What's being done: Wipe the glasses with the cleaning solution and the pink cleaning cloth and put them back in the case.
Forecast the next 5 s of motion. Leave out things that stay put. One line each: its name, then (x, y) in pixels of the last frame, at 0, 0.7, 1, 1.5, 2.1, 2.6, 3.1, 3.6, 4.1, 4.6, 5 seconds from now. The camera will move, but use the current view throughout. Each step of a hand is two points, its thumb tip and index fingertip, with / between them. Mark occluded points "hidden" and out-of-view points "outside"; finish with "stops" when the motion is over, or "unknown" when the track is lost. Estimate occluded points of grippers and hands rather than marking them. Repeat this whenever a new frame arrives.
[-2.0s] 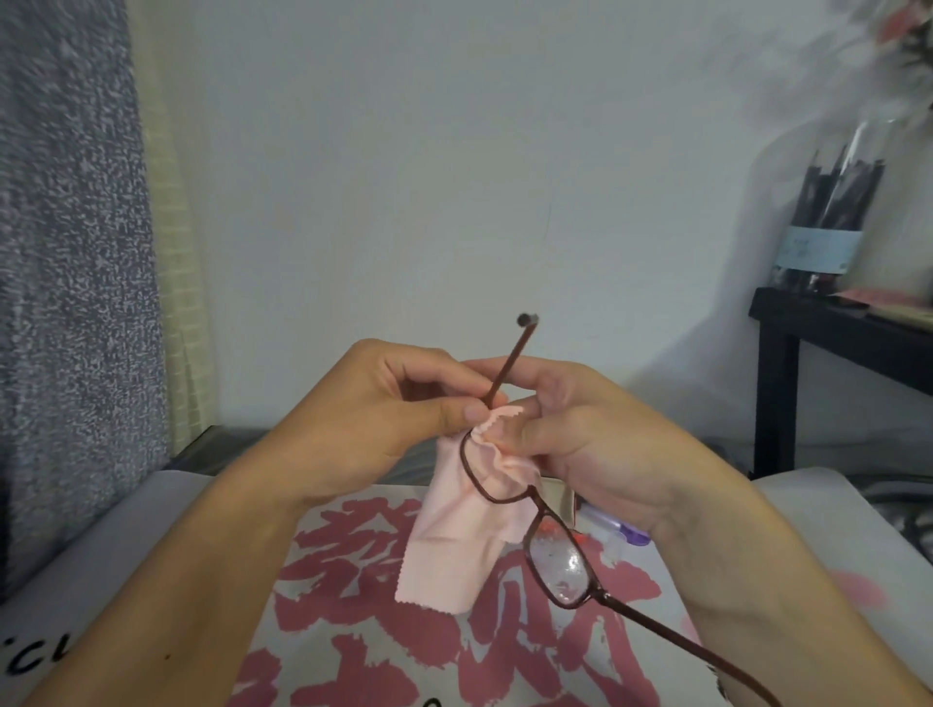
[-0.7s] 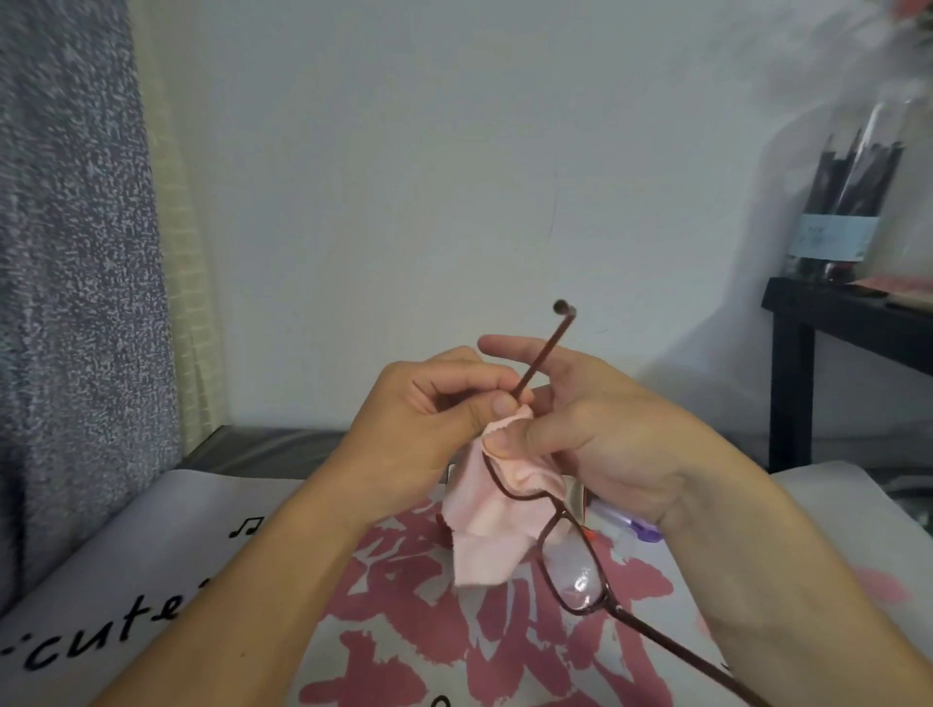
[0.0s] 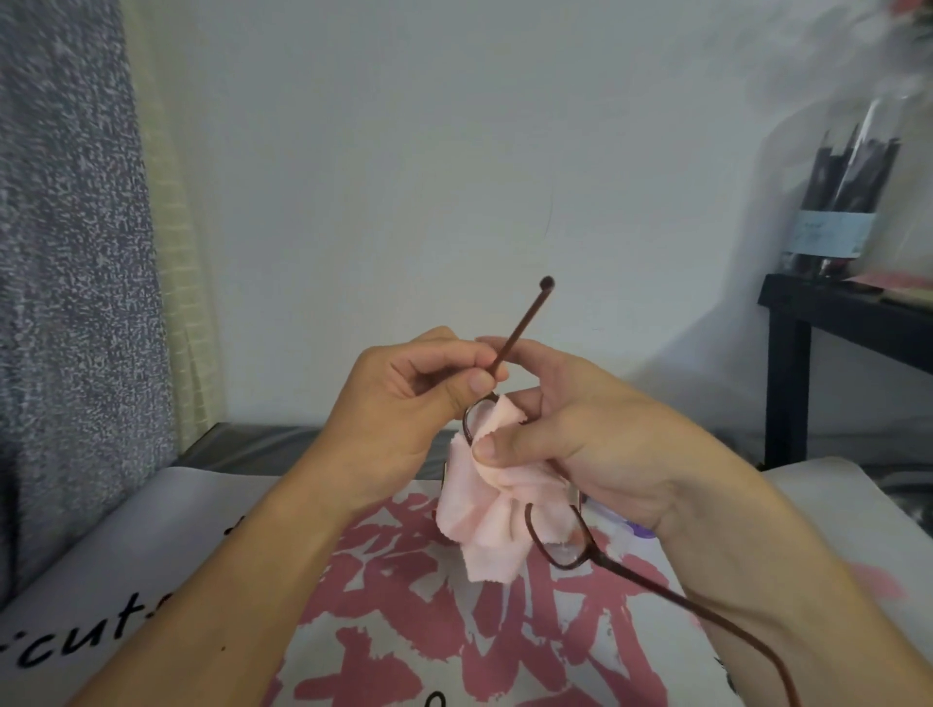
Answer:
brown-framed glasses: (531, 484) (527, 442) (549, 470) (532, 448) (524, 470) (540, 466) (511, 481) (530, 475) (502, 433) (508, 470) (505, 406)
pink cleaning cloth: (499, 493) (580, 427) (571, 422) (490, 428) (481, 469) (480, 476) (460, 486) (487, 502) (594, 413) (585, 433) (560, 419)
left hand: (493, 377)/(503, 371) (469, 360)/(483, 347) (492, 381)/(506, 364) (476, 366)/(491, 348) (485, 374)/(496, 359) (498, 377)/(502, 367) (480, 374)/(491, 358) (482, 375)/(497, 373) (485, 369)/(508, 371) (501, 382)/(518, 383) (454, 327)/(462, 306)
right hand: (477, 460)/(461, 355) (573, 368)/(568, 346) (567, 344)/(587, 361) (513, 404)/(502, 342) (498, 460)/(460, 445) (459, 423)/(449, 434) (493, 460)/(454, 457) (462, 402)/(461, 448) (589, 374)/(571, 403) (576, 400)/(562, 402) (576, 378)/(578, 377)

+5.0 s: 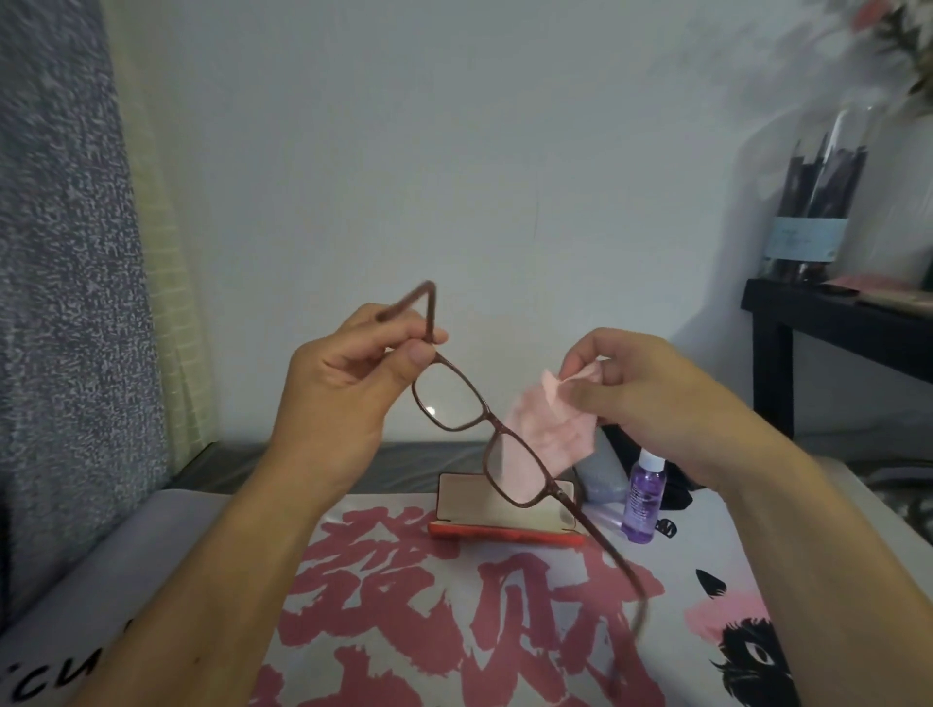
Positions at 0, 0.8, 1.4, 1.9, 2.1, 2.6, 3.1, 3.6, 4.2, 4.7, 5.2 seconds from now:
brown-framed glasses: (493, 421) (476, 400) (489, 419) (480, 414) (472, 416) (478, 424) (468, 415) (466, 428) (471, 427) (473, 420) (480, 434)
pink cleaning cloth: (550, 430) (490, 466) (493, 491) (484, 472) (491, 475) (500, 495) (485, 464) (487, 507) (474, 485) (487, 492) (481, 537)
left hand: (442, 345)/(448, 325) (411, 340)/(422, 322) (428, 348)/(437, 334) (415, 345)/(426, 332) (416, 345)/(427, 332) (421, 349)/(435, 336) (398, 334)/(410, 322) (408, 343)/(417, 329) (421, 345)/(430, 335) (419, 338)/(426, 323) (443, 339)/(450, 327)
right hand: (564, 389)/(566, 388) (504, 403)/(502, 398) (492, 466)/(486, 481) (472, 441)/(466, 476) (487, 473)/(467, 482) (487, 482)/(477, 494) (484, 447)/(453, 479) (469, 501)/(459, 505) (459, 471)/(437, 455) (469, 460)/(457, 464) (476, 494)/(474, 475)

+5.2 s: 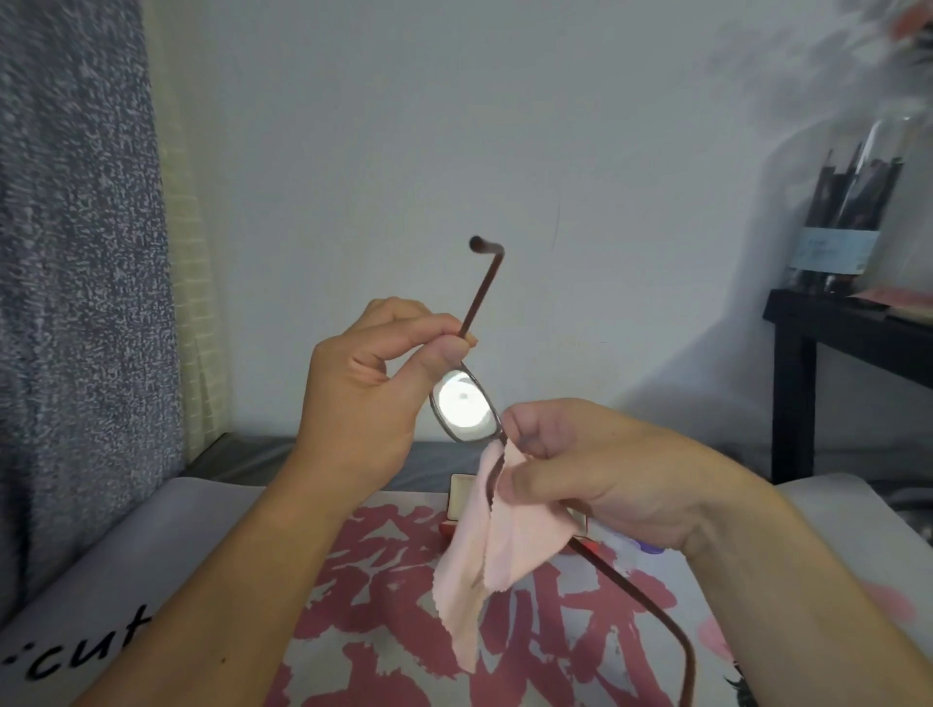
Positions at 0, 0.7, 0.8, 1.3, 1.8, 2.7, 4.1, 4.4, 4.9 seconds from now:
brown-framed glasses: (501, 436) (496, 409) (490, 417) (483, 410) (489, 431) (485, 426) (530, 489) (520, 502) (538, 481)
pink cleaning cloth: (499, 539) (531, 543) (510, 549) (499, 531) (504, 544) (473, 510) (481, 494) (464, 539) (481, 481)
left hand: (468, 338)/(476, 327) (432, 316)/(443, 302) (440, 313)/(442, 304) (422, 312)/(432, 292) (440, 329)/(451, 312) (438, 331)/(449, 323) (499, 382)/(511, 380) (502, 383)/(511, 386) (500, 387)/(515, 390)
right hand: (495, 496)/(493, 477) (497, 481)/(500, 480) (477, 480)/(482, 487) (495, 465)/(483, 477) (523, 524)/(488, 510) (488, 470)/(453, 408) (499, 438)/(475, 406) (482, 479)/(464, 413) (481, 433)/(487, 386)

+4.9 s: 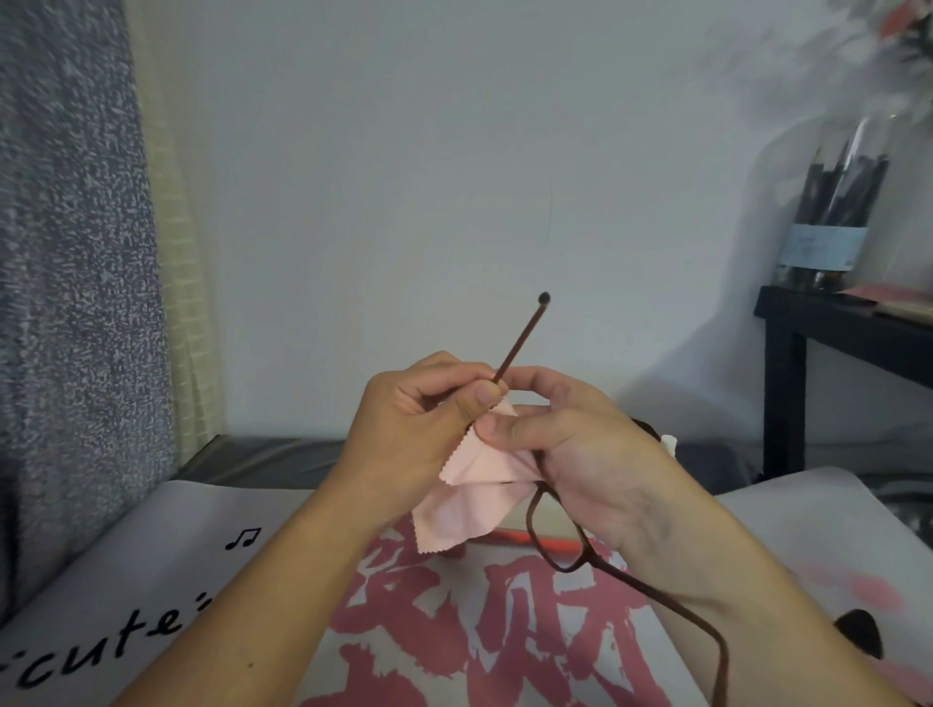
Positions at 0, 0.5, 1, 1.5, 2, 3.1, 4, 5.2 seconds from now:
brown-framed glasses: (534, 480) (526, 476) (513, 471) (522, 508) (525, 499) (481, 431) (504, 464) (534, 627)
pink cleaning cloth: (477, 481) (504, 431) (468, 467) (467, 508) (462, 502) (485, 498) (513, 526) (593, 540)
left hand: (495, 387)/(510, 389) (481, 358)/(493, 360) (472, 371)/(485, 368) (505, 386)/(519, 386) (499, 388)/(515, 389) (433, 347)/(450, 326) (458, 399)/(468, 388) (425, 558)/(472, 552)
right hand: (476, 433)/(482, 385) (528, 368)/(520, 372) (518, 362)/(482, 406) (468, 466)/(457, 460) (492, 491)/(451, 465) (503, 456)/(478, 470) (519, 511)/(498, 496) (591, 508)/(588, 461)

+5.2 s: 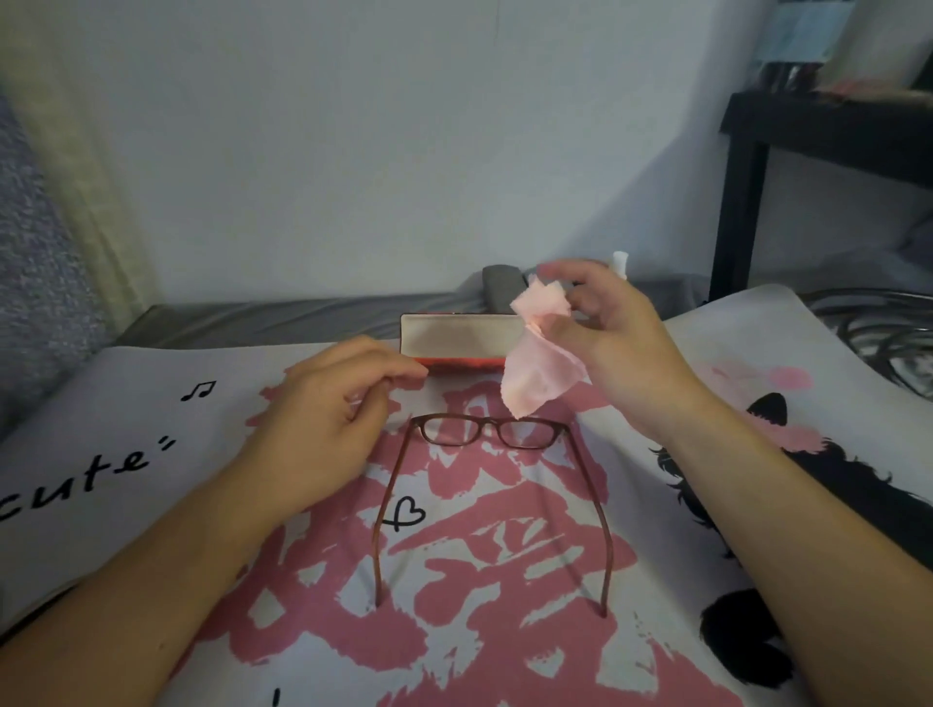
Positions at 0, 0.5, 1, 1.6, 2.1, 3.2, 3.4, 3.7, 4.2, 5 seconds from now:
pink cleaning cloth: (541, 350) (464, 249) (479, 247) (482, 263) (437, 321) (269, 454) (251, 493) (237, 505) (265, 498) (242, 511)
left hand: (377, 378)/(423, 368) (445, 219)/(459, 203) (408, 180)/(412, 202) (386, 213)/(400, 215) (428, 236)/(433, 227) (209, 409)/(211, 409) (191, 470)/(190, 451) (175, 510)/(170, 498) (232, 482)/(230, 457) (191, 519)/(198, 499)
right hand: (539, 321)/(536, 275) (504, 200)/(478, 192) (506, 207)/(497, 207) (501, 181)/(513, 193) (456, 269)/(438, 230) (308, 395)/(302, 383) (292, 453)/(281, 449) (293, 510)/(271, 513) (309, 465)/(305, 448) (321, 481)/(283, 492)

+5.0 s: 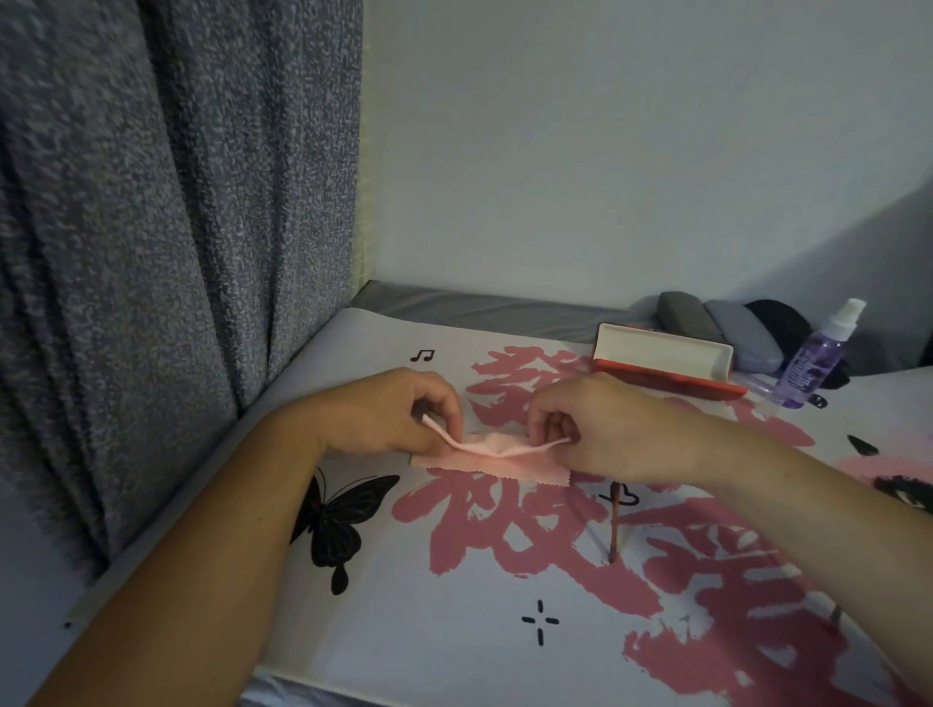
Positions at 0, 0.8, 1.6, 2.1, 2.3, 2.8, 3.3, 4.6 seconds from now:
pink cleaning cloth: (493, 458) (490, 460) (663, 366) (715, 334) (680, 299) (654, 383) (649, 387) hidden
red glasses case: (665, 360) (665, 360) (665, 360) (667, 380) (669, 377) (664, 371) (663, 373) (696, 355)
left hand: (448, 454)/(463, 440) (453, 458)/(435, 440) (616, 305)/(626, 308) (623, 393)/(632, 357) (632, 405)/(633, 355) (622, 402)/(624, 357) (621, 405)/(629, 367) (635, 447)/(663, 437)
right hand: (554, 449)/(532, 450) (529, 466)/(528, 441) (723, 361)/(722, 353) (736, 271)/(718, 269) (699, 251)/(691, 245) (718, 375)/(699, 382) (710, 374)/(693, 379) (805, 487)/(777, 464)

